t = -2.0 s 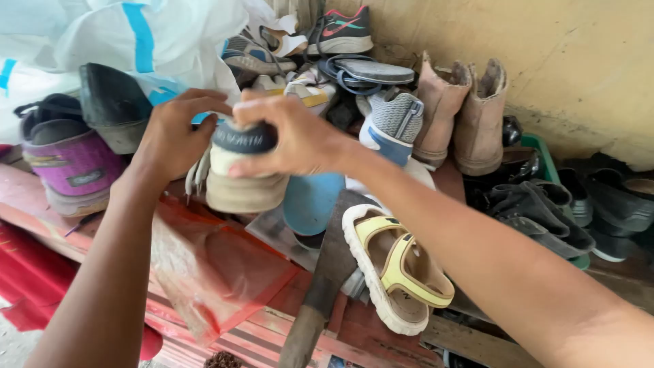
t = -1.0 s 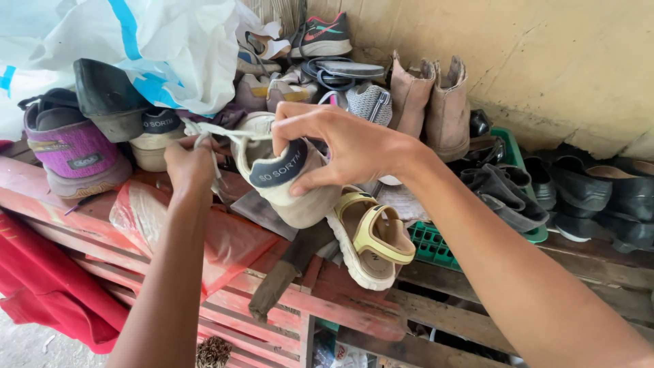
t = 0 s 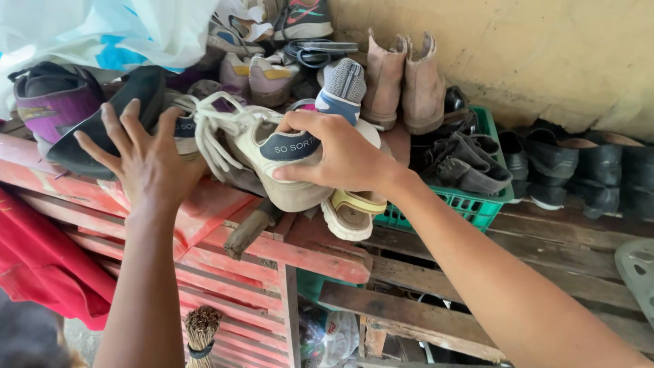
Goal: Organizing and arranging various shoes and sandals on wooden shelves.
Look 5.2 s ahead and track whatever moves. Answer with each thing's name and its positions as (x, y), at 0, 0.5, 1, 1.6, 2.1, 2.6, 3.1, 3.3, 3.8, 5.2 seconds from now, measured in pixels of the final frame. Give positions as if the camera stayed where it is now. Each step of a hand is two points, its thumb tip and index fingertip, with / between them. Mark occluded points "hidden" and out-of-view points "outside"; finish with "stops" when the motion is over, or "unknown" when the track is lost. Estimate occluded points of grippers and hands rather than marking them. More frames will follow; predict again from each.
cream sneaker with navy heel and star: (278, 158) (272, 151) (452, 100) outside (536, 364) (463, 304) (463, 298) (460, 297) (443, 294) (455, 329)
cream sneaker with navy heel and star: (184, 131) (178, 108) (352, 111) (562, 245) (473, 280) (384, 279) (384, 269) (382, 269) (378, 267) (386, 296)
left hand: (198, 148)/(177, 119) (177, 86)/(163, 85) (368, 98)/(330, 84) (630, 317)/(594, 289) outside/(500, 367) (419, 345)/(401, 320) (421, 300)/(397, 289) (424, 306)/(398, 294) (414, 298)/(400, 291) (379, 343)/(400, 331)
right hand: (275, 179)/(280, 141) (274, 153)/(282, 130) (458, 106)/(484, 86) outside outside/(552, 348) (458, 359)/(466, 345) (481, 324)/(484, 302) (476, 322)/(497, 289) (471, 302)/(449, 263) (394, 251)/(404, 195)

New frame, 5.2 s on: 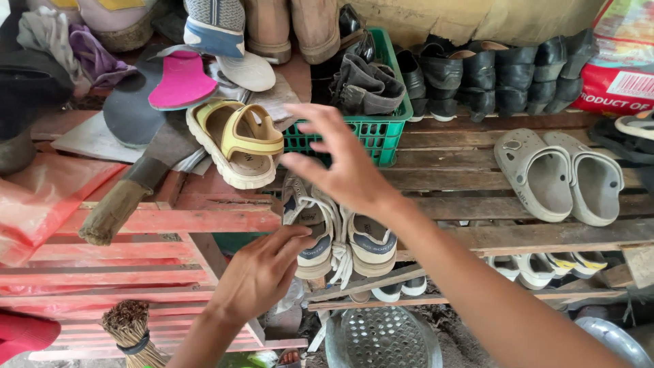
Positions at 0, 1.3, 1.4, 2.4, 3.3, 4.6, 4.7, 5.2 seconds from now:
cream sneaker with navy heel and star: (310, 225) hidden hidden (307, 240) stops
yellow strap sandal: (237, 141) (342, 158) (349, 169) (363, 229) outside hidden hidden hidden
left hand: (292, 258)/(308, 242) (320, 189)/(374, 154) (342, 202)/(389, 164) (390, 258)/(393, 242) (489, 339)/(487, 298) (246, 155)/(244, 125) (184, 151)/(182, 132) outside
right hand: (283, 165)/(287, 108) (406, 265)/(435, 229) (418, 273)/(440, 232) (430, 269)/(414, 251) outside (324, 127)/(316, 86) (290, 117)/(297, 56) (120, 95)/(115, 66)

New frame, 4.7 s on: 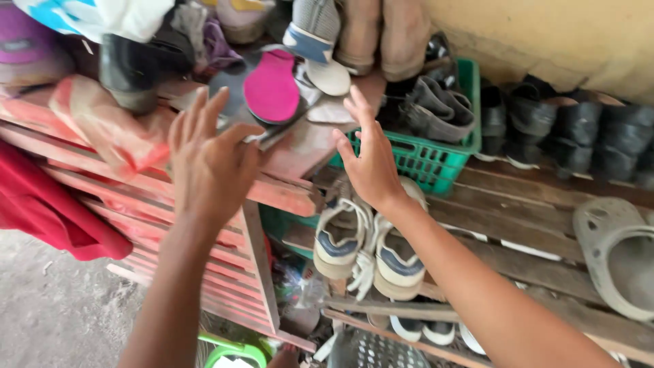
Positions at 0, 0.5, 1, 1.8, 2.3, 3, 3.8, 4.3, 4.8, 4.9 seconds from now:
black heeled strap shoe: (141, 66) (141, 66) (141, 66) (131, 56) (124, 47) (134, 29) (264, 43) (397, 148) (432, 195) (439, 211)
white plastic sack with blue stripes: (97, 15) (97, 15) outside outside outside outside outside hidden hidden hidden
pink insole: (272, 86) (272, 86) (259, 85) (232, 72) stops
dark grey insole: (231, 92) (231, 92) (214, 94) (254, 105) stops
left hand: (252, 143)/(255, 130) (163, 58)/(163, 51) (109, 35)/outside (54, 37)/outside (100, 43)/(75, 22) (142, 38)/(134, 53) (254, 34)/(271, 58) (445, 177)/(417, 167) (495, 228)/(456, 204) (504, 254)/(467, 225)
right hand: (336, 134)/(352, 88) (225, 95)/(227, 75) (215, 97)/(238, 74) (116, 91)/(153, 46) (116, 81)/(133, 50) (157, 109)/(127, 71) (300, 81)/(309, 47) (472, 141)/(434, 152) (517, 248)/(498, 227) (525, 264)/(503, 250)

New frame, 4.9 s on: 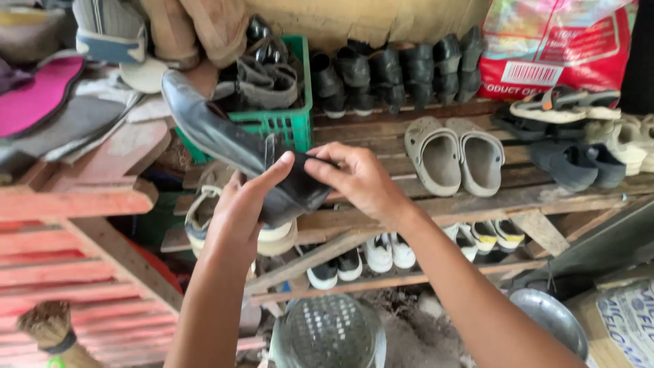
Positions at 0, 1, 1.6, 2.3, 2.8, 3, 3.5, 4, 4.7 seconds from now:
black heeled strap shoe: (250, 153) (304, 313) (497, 314) (557, 243) (478, 172) (464, 142) (435, 96) (352, 72) (310, 54)
left hand: (283, 163)/(278, 158) (276, 343)/(319, 333) (494, 310)/(494, 307) (592, 264)/(571, 256) (455, 188)/(439, 188) (463, 178)/(431, 169) (450, 124)/(428, 91) (382, 87)/(364, 92) (326, 74)/(305, 45)
right hand: (312, 169)/(306, 168) outside/(320, 354) outside outside (528, 207)/(532, 185) (508, 157)/(504, 142) (455, 113)/(449, 101) (429, 118)/(424, 115) (410, 107)/(404, 108)

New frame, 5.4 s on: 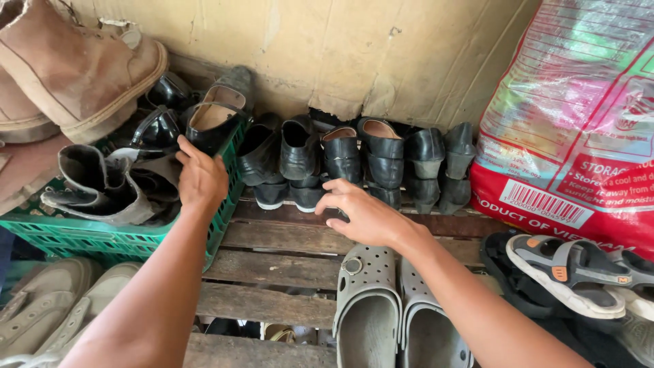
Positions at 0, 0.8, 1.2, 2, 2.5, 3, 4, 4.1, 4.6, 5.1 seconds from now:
left hand: (220, 157)/(178, 137) (315, 252)/(349, 242) (257, 314)/(320, 282) outside unknown
right hand: (330, 225)/(320, 214) (304, 329)/(300, 242) (330, 321)/(336, 255) outside unknown

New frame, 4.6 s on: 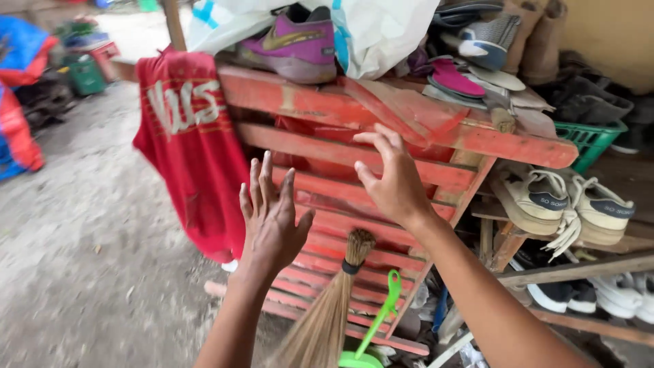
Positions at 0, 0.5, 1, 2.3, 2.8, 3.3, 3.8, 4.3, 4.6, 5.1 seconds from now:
purple sneaker with gold swoosh: (289, 49) (289, 49) (281, 54) (376, 82) (545, 62) (465, 50) (446, 42) (425, 51) stops
white plastic sack with blue stripes: (353, 31) (353, 31) (353, 31) (353, 31) (353, 31) (353, 31) (324, 13) (284, 42) (288, 48) (243, 37)
left hand: (308, 213)/(287, 168) (250, 139)/(242, 102) (251, 108)/(245, 71) (334, 104)/(337, 102) (401, 109)/(407, 105) (400, 89)/(411, 49) (381, 36)/outside (301, 46)/(274, 20) (285, 51)/(283, 47) outside
right hand: (353, 166)/(355, 138) (298, 87)/(299, 73) (286, 65)/(329, 38) (406, 116)/(438, 93) (569, 91)/(645, 80) (444, 61)/(499, 60) (440, 57)/(497, 36) (337, 47)/(368, 36) (345, 25)/(337, 51) (266, 38)/(277, 18)

